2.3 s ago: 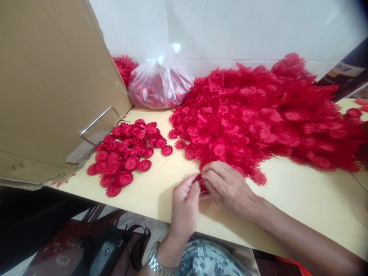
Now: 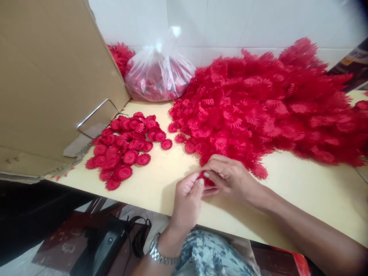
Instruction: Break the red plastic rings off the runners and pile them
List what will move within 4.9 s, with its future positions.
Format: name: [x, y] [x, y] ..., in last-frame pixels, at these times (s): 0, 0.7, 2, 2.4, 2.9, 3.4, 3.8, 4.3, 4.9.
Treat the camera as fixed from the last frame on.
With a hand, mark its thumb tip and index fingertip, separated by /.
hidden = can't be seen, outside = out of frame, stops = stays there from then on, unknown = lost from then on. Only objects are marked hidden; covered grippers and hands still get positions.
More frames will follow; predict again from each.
stack of red fringed rings: [206, 179] [202, 180] [201, 180] [206, 179] [202, 182] [203, 175] [206, 179] [198, 181] [199, 178]
left hand: [208, 177]/[215, 174] [203, 176]/[206, 178] [202, 177]/[207, 177] [206, 180]/[214, 176] [201, 177]/[206, 181] [199, 174]/[206, 174] [205, 178]/[213, 175] [198, 176]/[204, 181] [199, 176]/[200, 175]
right hand: [207, 172]/[205, 180] [279, 92]/[259, 85] [275, 85]/[260, 76] [202, 179]/[204, 181] [228, 154]/[218, 157] [206, 170]/[204, 163] [208, 172]/[205, 182] [248, 129]/[232, 131] [198, 178]/[202, 178]

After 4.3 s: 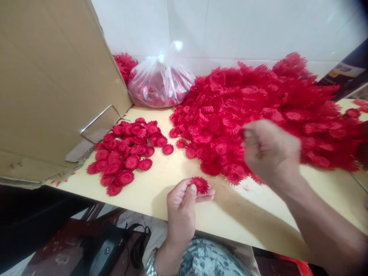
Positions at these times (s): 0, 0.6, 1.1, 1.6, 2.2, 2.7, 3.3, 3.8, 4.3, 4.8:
stack of red fringed rings: [200, 186] [201, 182] [206, 180] [205, 182] [206, 184] [208, 186] [203, 178] [206, 176] [208, 176] [205, 179]
left hand: [200, 181]/[206, 186] [200, 181]/[201, 179] [209, 182]/[209, 179] [202, 180]/[205, 185] [204, 180]/[206, 182] [206, 183]/[208, 187] [197, 174]/[199, 181] [203, 177]/[204, 177] [208, 178]/[209, 185] [203, 176]/[206, 182]
right hand: [247, 135]/[232, 136] [200, 182]/[204, 183] [210, 176]/[211, 184] [210, 178]/[207, 180] [211, 182]/[204, 178] [213, 178]/[209, 182] [260, 95]/[249, 99] [206, 175]/[213, 181] [212, 172]/[219, 187] [212, 180]/[207, 176]

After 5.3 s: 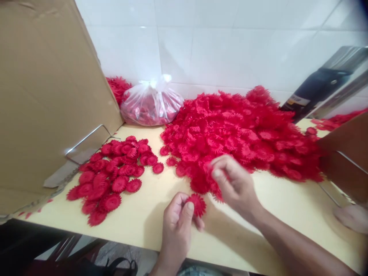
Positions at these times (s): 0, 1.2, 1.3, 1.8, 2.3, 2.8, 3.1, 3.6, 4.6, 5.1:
stack of red fringed rings: [196, 205] [198, 198] [198, 197] [197, 201] [186, 191] [194, 202] [194, 199] [195, 202] [185, 202] hidden
left hand: [194, 199]/[196, 210] [197, 198]/[199, 205] [197, 198]/[196, 207] [195, 200]/[196, 207] [180, 190]/[178, 195] [191, 199]/[192, 200] [188, 197]/[193, 199] [193, 199]/[193, 205] [180, 195]/[180, 203] [182, 196]/[184, 199]
right hand: [216, 168]/[214, 174] [200, 192]/[206, 209] [200, 192]/[207, 209] [201, 197]/[198, 202] [245, 124]/[241, 129] [192, 201]/[198, 203] [196, 195]/[201, 210] [200, 199]/[196, 194] [240, 118]/[230, 122] [218, 151]/[212, 155]

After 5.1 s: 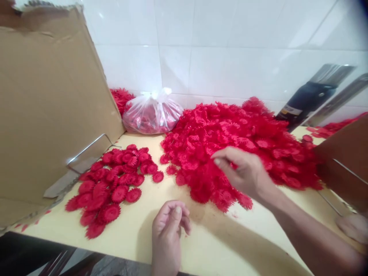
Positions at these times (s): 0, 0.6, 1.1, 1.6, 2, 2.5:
left hand: [182, 205]/[184, 208] [171, 205]/[174, 206] [197, 202]/[186, 163] [205, 195]/[203, 151] [206, 194]/[205, 154] [199, 172]/[211, 161]
right hand: [217, 160]/[211, 164] [247, 180]/[247, 185] [241, 205]/[238, 176] [225, 183]/[224, 141] [221, 191]/[211, 154] [220, 172]/[208, 161]

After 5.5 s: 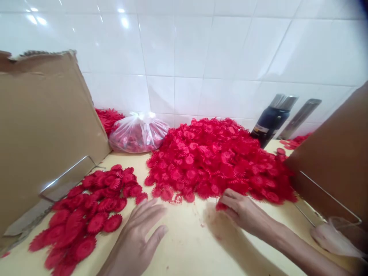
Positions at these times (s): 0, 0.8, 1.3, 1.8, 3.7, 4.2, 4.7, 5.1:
stack of red fringed rings: [141, 199] [141, 199] [141, 203] [138, 233] hidden hidden hidden [181, 225]
left hand: [163, 224]/[168, 210] [140, 259]/[147, 243] [130, 261]/[140, 252] [131, 220]/[142, 218] [159, 194]/[175, 180] [159, 196]/[167, 177] [166, 197]/[179, 181] [176, 202]/[186, 199]

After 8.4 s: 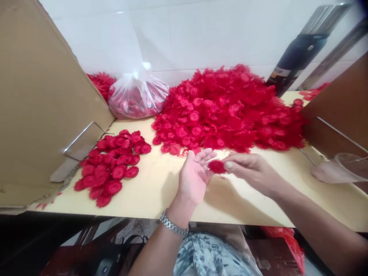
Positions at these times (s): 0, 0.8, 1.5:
left hand: [192, 151]/[209, 151] [162, 155]/[171, 173] unknown
right hand: [228, 163]/[228, 172] [189, 157]/[185, 159] [171, 145]/[169, 129]

